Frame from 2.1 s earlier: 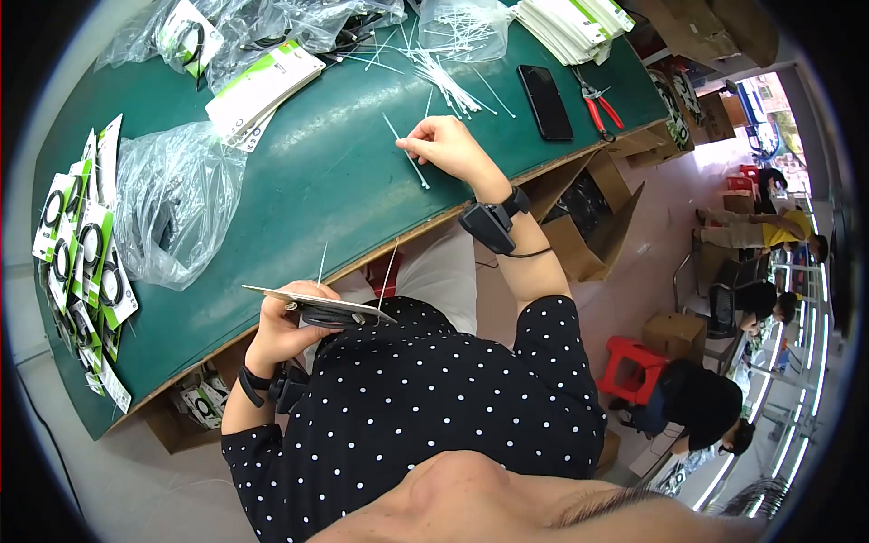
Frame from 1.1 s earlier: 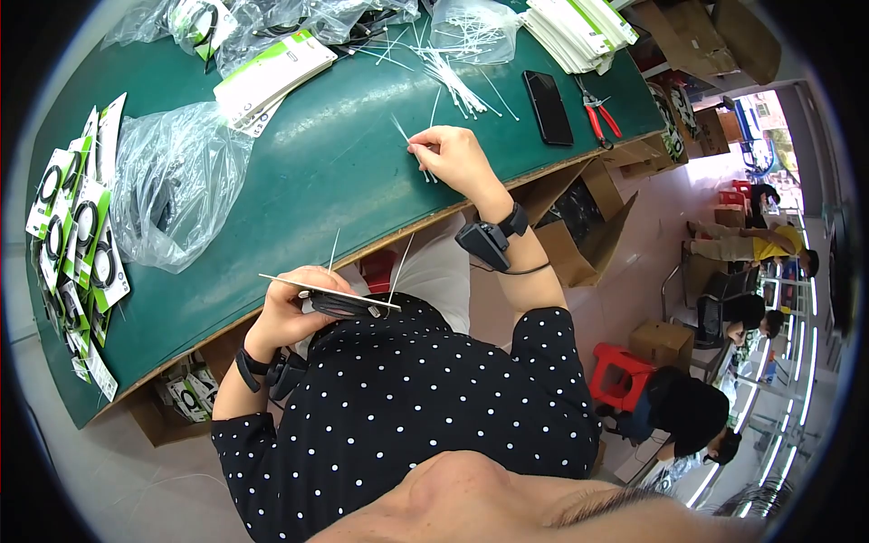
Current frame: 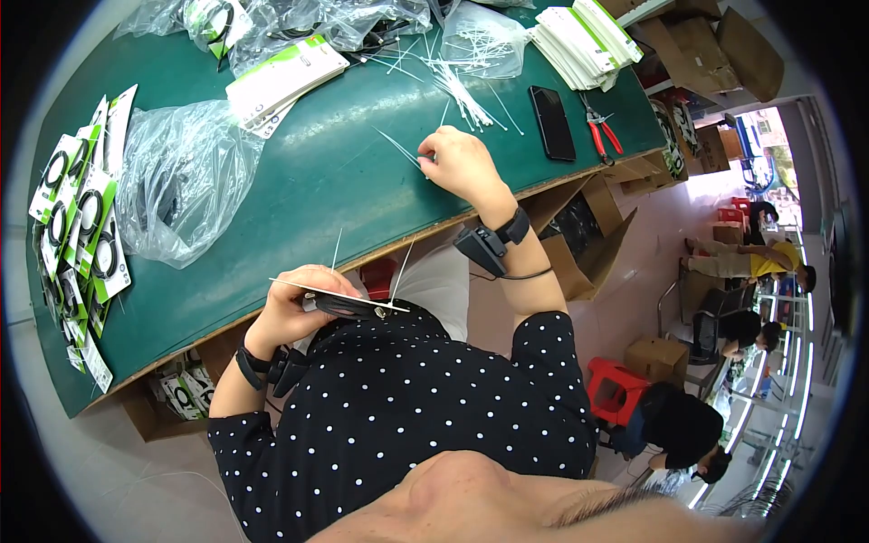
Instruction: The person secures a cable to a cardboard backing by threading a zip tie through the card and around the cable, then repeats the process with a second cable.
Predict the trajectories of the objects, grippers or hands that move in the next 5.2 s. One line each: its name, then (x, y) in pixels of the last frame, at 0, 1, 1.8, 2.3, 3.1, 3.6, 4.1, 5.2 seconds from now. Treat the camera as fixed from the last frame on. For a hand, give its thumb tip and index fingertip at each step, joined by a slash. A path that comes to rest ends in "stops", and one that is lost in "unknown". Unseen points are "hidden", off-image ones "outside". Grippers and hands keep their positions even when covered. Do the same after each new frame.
green and white card with coiled black cable: (342, 299) (337, 304) (333, 313) (342, 331) (361, 346) (372, 355) (383, 379) (346, 221)
white zip tie: (409, 153) (404, 156) (423, 152) (434, 180) (453, 216) (460, 270) (418, 278) (408, 267)
right hand: (426, 154)/(428, 155) (422, 161)/(423, 161) (439, 158)/(437, 152) (423, 205)/(413, 202) (446, 232)/(436, 231) (447, 292)/(454, 287) (421, 274)/(432, 272) (404, 289)/(394, 274)

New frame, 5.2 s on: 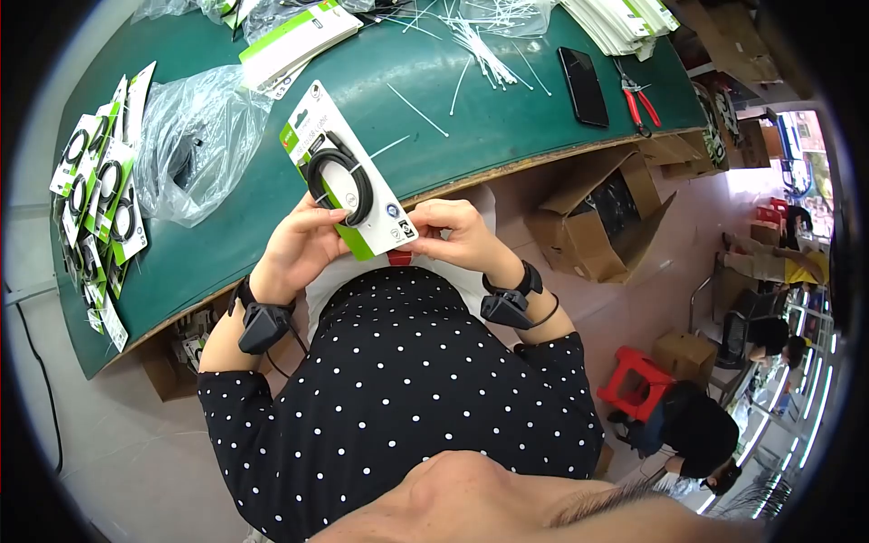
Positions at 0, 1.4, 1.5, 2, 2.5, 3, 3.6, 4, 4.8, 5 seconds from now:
green and white card with coiled black cable: (346, 174) (311, 208) (318, 202) (334, 182) (313, 206) stops
white zip tie: (411, 224) (382, 252) (382, 247) (388, 243) (371, 254) (370, 254) (371, 254) (373, 255) (366, 255) (362, 246)
left hand: (340, 212)/(350, 178) (313, 200)/(327, 194) (325, 205)/(333, 185) (344, 206)/(357, 178) (325, 181)/(341, 191) (325, 183)/(347, 191) (323, 180)/(346, 192) (311, 181)/(339, 193) (320, 181)/(337, 197) (323, 181)/(348, 184)
right hand: (407, 248)/(396, 230) (393, 255)/(393, 249) (394, 252)/(396, 245) (396, 249)/(400, 243) (382, 259)/(388, 256) (381, 259)/(390, 256) (380, 259)/(387, 255) (383, 262)/(389, 257) (375, 263)/(383, 261) (373, 253)/(380, 250)

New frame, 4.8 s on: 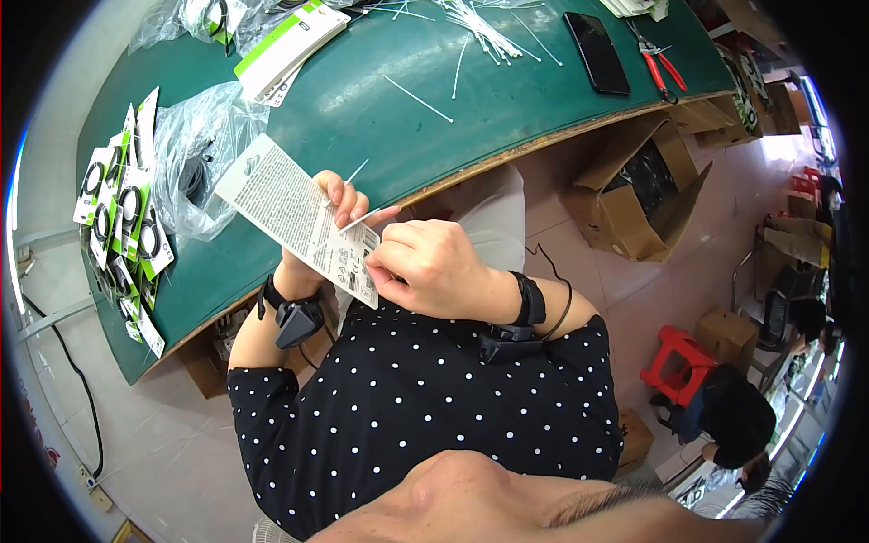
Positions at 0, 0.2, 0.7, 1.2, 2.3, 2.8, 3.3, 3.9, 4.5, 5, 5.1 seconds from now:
green and white card with coiled black cable: (301, 217) (303, 215) (375, 174) (374, 178) (353, 158) (363, 167) (359, 176) (356, 176) (355, 171) (349, 166) (349, 165)
white zip tie: (365, 259) (360, 251) hidden hidden (366, 197) (364, 197) (357, 206) (361, 187) (361, 193) (355, 178) (351, 171)
left hand: (310, 190)/(332, 203) (314, 190)/(342, 188) (359, 200)/(368, 172) (356, 204)/(361, 175) (355, 205)/(334, 170) (356, 209)/(345, 174) (347, 205)/(347, 172) (339, 200)/(345, 171) (340, 198)/(342, 172) (336, 192)/(331, 163) (339, 197)/(331, 167)
right hand: (376, 266)/(382, 264) (372, 257)/(378, 254) (409, 229)/(400, 212) (406, 234)/(397, 212) (374, 198)/(377, 194) (372, 197)/(373, 188) (368, 209)/(367, 196) (370, 194)/(369, 185) (363, 201)/(361, 195) (379, 216)/(372, 228) (385, 199)/(376, 222)

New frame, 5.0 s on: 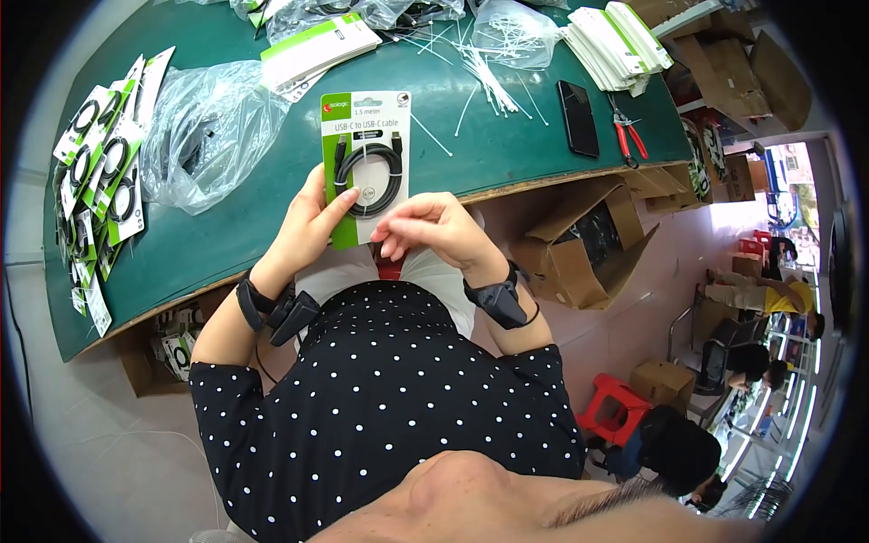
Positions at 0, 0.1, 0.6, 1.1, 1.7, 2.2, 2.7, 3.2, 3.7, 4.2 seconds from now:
green and white card with coiled black cable: (367, 171) (370, 170) (419, 200) (363, 181) stops
white zip tie: (369, 183) (370, 175) (384, 251) (382, 237) (375, 213) (373, 215) stops
left hand: (352, 191)/(348, 165) (355, 196)/(351, 167) (358, 218)/(370, 193) (348, 192)/(349, 176) (348, 190)/(350, 173) (351, 190)/(351, 172) (350, 187)/(350, 170) (351, 191)/(349, 167) (351, 191)/(349, 165) (354, 193)/(353, 171)
right hand: (394, 219)/(383, 229) (398, 206)/(383, 226) (393, 218)/(384, 231) (386, 240)/(384, 234) (381, 219)/(386, 212) (380, 222)/(386, 216) (382, 224)/(386, 216) (381, 227)/(383, 220) stops

